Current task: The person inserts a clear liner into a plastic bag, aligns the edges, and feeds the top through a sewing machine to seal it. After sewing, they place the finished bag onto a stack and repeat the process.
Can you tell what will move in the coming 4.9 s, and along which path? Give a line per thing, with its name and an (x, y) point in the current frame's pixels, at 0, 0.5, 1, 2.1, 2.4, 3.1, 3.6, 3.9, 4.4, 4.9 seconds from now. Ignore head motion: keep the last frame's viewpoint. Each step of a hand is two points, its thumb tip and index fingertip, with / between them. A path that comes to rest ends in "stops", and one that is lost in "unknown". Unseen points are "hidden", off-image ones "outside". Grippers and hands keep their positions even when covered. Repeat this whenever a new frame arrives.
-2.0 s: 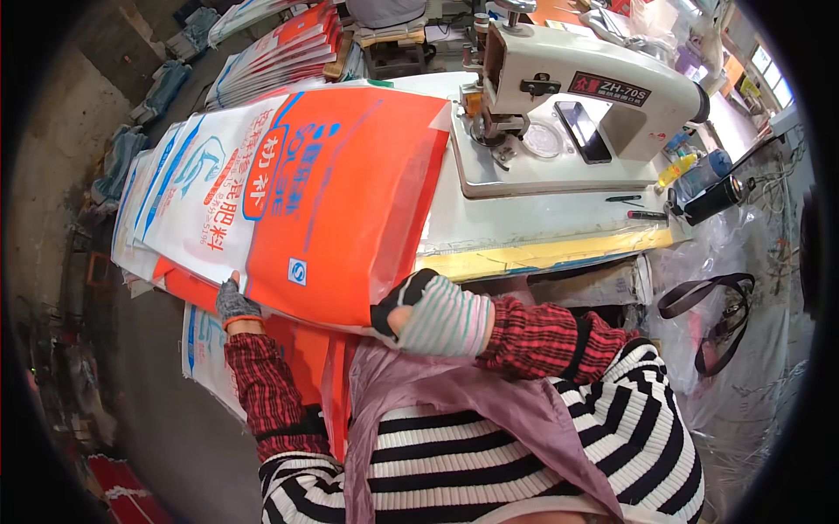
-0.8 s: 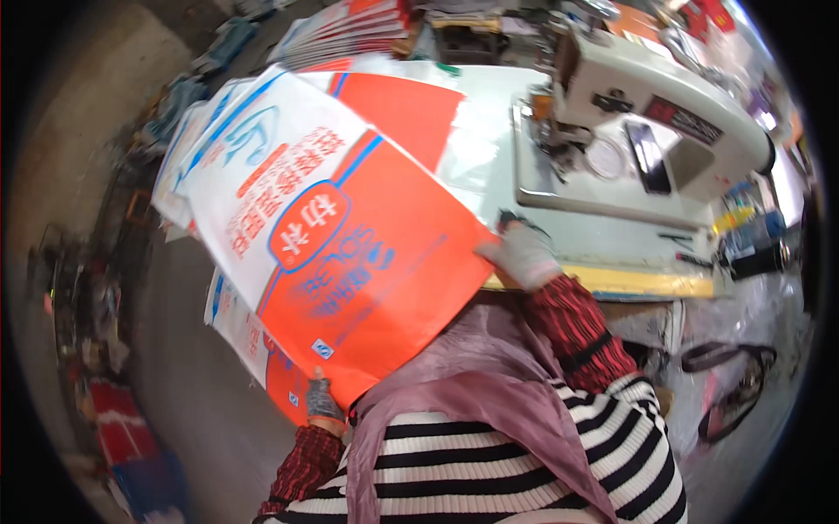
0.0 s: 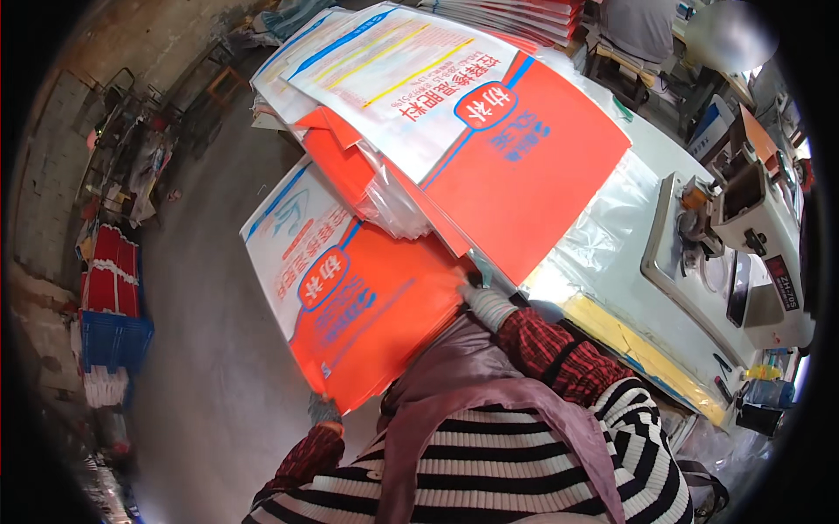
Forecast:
orange and white fertilizer bag with clear liner: (334, 286) (336, 246) stops
orange and white fertilizer bag with clear liner: (478, 118) (478, 118) (488, 120) (483, 168) (493, 176) (476, 184) (439, 200) (435, 193) (441, 187) (559, 230)
left hand: (328, 393)/(321, 387) (430, 230)/(419, 227) (588, 225)/(575, 224) (467, 234)/(458, 237) (444, 227)/(430, 227) (392, 329)/(398, 316) (432, 255)/(456, 237) (307, 244)/(337, 229) (269, 242)/(288, 261) (674, 125)/(672, 132)
right hand: (457, 293)/(464, 295) (527, 318)/(527, 308) (604, 283)/(597, 285) (623, 237)/(622, 235) (682, 229)/(707, 227) (642, 172)/(645, 153) (596, 281)/(591, 272) (597, 304)/(591, 290) (602, 306)/(598, 287) (585, 375)/(582, 364)

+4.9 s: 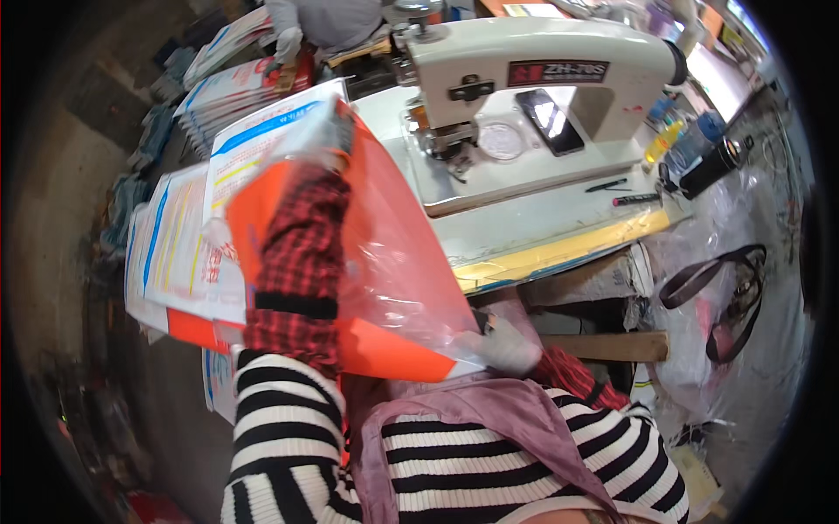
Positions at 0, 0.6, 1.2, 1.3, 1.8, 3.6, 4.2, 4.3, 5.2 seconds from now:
orange and white fertilizer bag with clear liner: (354, 249) (338, 178) (334, 189) (327, 192) (344, 203) (348, 168) (316, 218) (313, 199) (307, 153)
left hand: (351, 92)/(359, 97) (461, 131)/(459, 124) (425, 266)/(423, 248) (453, 318)/(453, 291) (460, 342)/(447, 332) (481, 239)/(474, 226) (452, 306)/(447, 305) (445, 270)/(442, 267) (431, 192)/(424, 171)
right hand: (470, 330)/(466, 322) (499, 312)/(502, 312) (468, 234)/(468, 230) (470, 234)/(472, 230) (459, 257)/(460, 254) (463, 265)/(464, 268) (462, 245)/(465, 242) (457, 261)/(452, 256) (446, 222)/(445, 232)

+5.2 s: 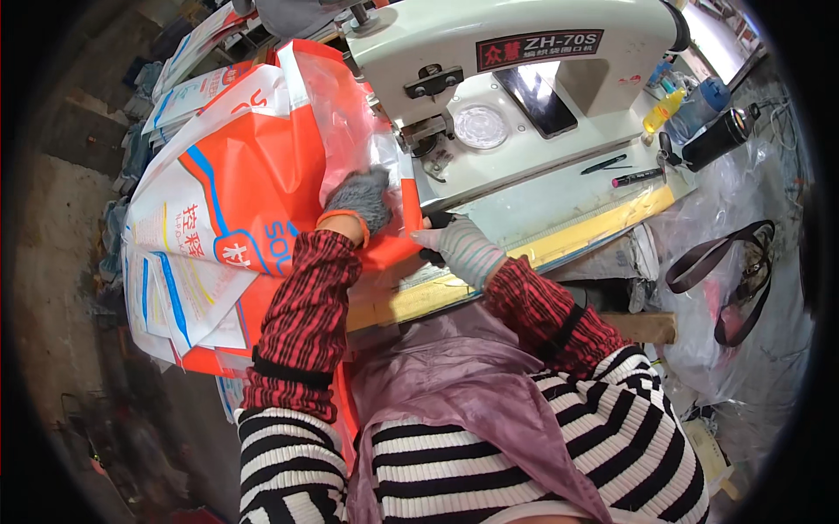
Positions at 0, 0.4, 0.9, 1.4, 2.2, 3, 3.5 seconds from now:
orange and white fertilizer bag with clear liner: (256, 190) (256, 200) (254, 206) (256, 206) (264, 214) (292, 234) (255, 182)
left hand: (395, 202)/(384, 179) (399, 201)/(387, 179) (412, 199)/(414, 196) (413, 208)/(415, 197) (439, 246)/(423, 224) (471, 323)/(471, 320) (407, 176)/(412, 174)
right hand: (417, 233)/(418, 240) (423, 243)/(419, 233) (431, 233)/(421, 224) (430, 204)/(430, 223) (435, 215)/(438, 206) (449, 223)/(452, 220) (466, 207)/(456, 197)

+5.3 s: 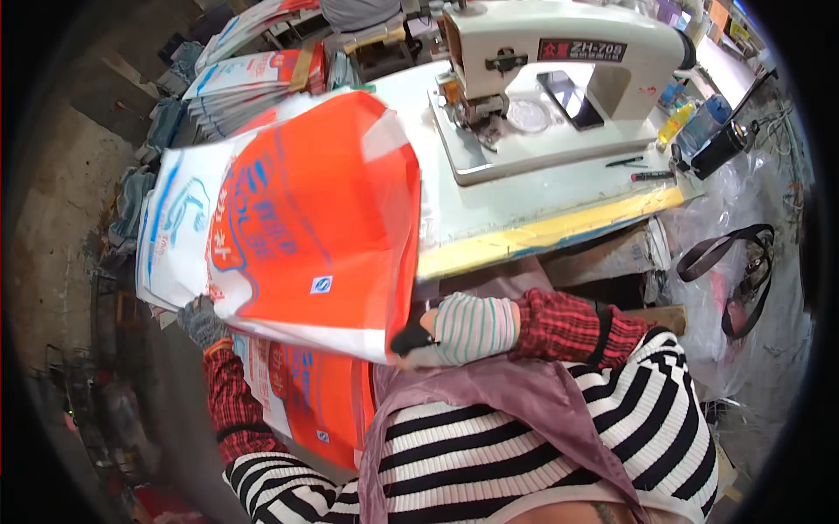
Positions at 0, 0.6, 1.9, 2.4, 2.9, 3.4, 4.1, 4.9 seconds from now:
orange and white fertilizer bag with clear liner: (278, 229) (291, 297) (318, 260) (308, 271) (291, 263) (296, 277) (300, 266) (260, 379)
left hand: (205, 303)/(204, 298) (218, 250)/(217, 234) (435, 196)/(401, 170) (463, 266)/(432, 224) (362, 239)/(368, 228) (275, 373)/(258, 371) (339, 405)/(337, 403) (329, 484)/(339, 486)
right hand: (421, 329)/(420, 312) (384, 238)/(392, 218) (474, 235)/(476, 227) (460, 229)/(453, 216) (420, 212)/(410, 213) (451, 218)/(454, 236) (469, 237)/(466, 230) (351, 323)/(350, 313)

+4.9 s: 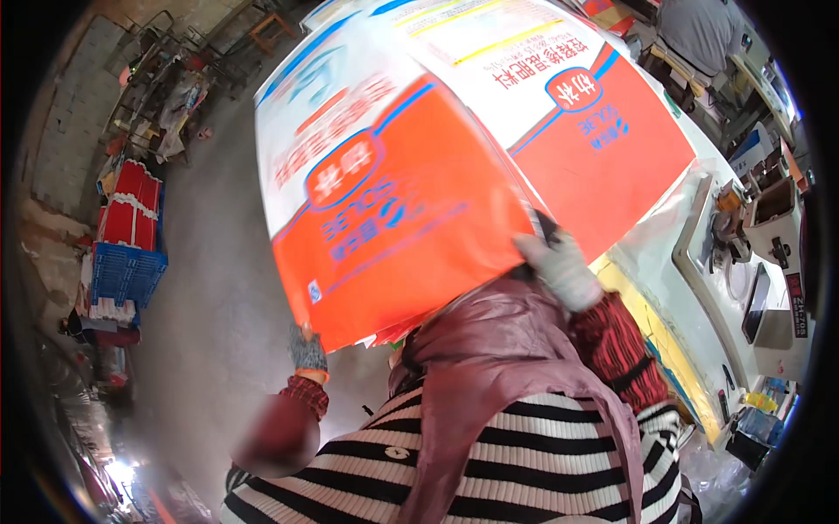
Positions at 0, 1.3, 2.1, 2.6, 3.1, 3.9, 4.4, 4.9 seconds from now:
orange and white fertilizer bag with clear liner: (570, 98) (571, 99) (637, 112) (676, 130) (596, 131) (622, 132) (613, 134) (554, 138)
left hand: (307, 323)/(310, 330) (578, 159)/(567, 135) (637, 198)/(630, 195) (638, 160)/(627, 162) (514, 230)/(518, 216) (533, 217)/(521, 212) (488, 238)/(488, 231) (525, 280)/(540, 259)
right hand: (518, 242)/(517, 230) (539, 305)/(542, 293) (655, 220)/(644, 228) (635, 249)/(646, 232) (641, 234)/(644, 225) (711, 242)/(726, 230) (693, 212)/(699, 209) (645, 211)/(646, 197)

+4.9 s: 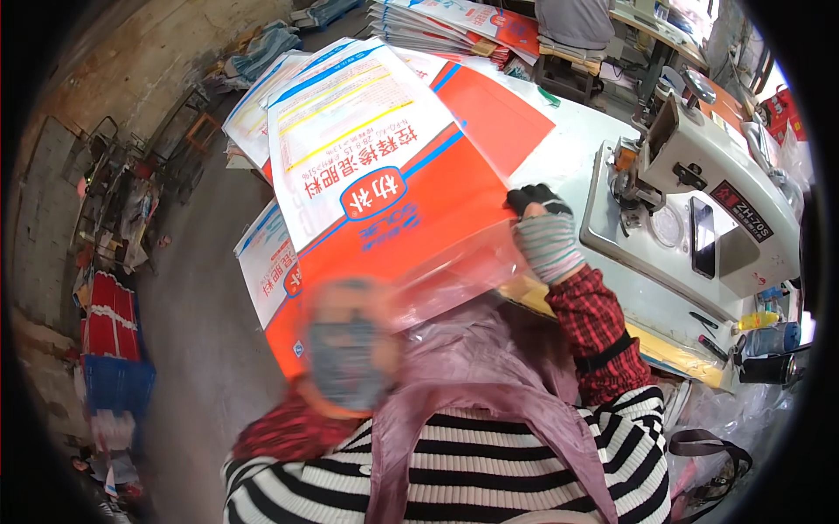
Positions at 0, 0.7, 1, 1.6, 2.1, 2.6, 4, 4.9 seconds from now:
orange and white fertilizer bag with clear liner: (378, 196) (362, 199) (354, 201) (336, 202) (349, 208) (503, 201) (518, 179) (484, 171)
left hand: (383, 318)/(383, 298) (328, 270)/(323, 258) (317, 293)/(313, 282) (223, 303)/(237, 281) (201, 295)/(220, 295) (508, 60)/(509, 59) (542, 361)/(539, 344) (508, 328)/(496, 305)
right hand: (518, 215)/(514, 202) (526, 282)/(520, 265) (510, 280)/(502, 265) (512, 285)/(503, 265) (512, 293)/(501, 278) (531, 337)/(528, 328) (586, 285)/(586, 283) (570, 301)/(575, 300)

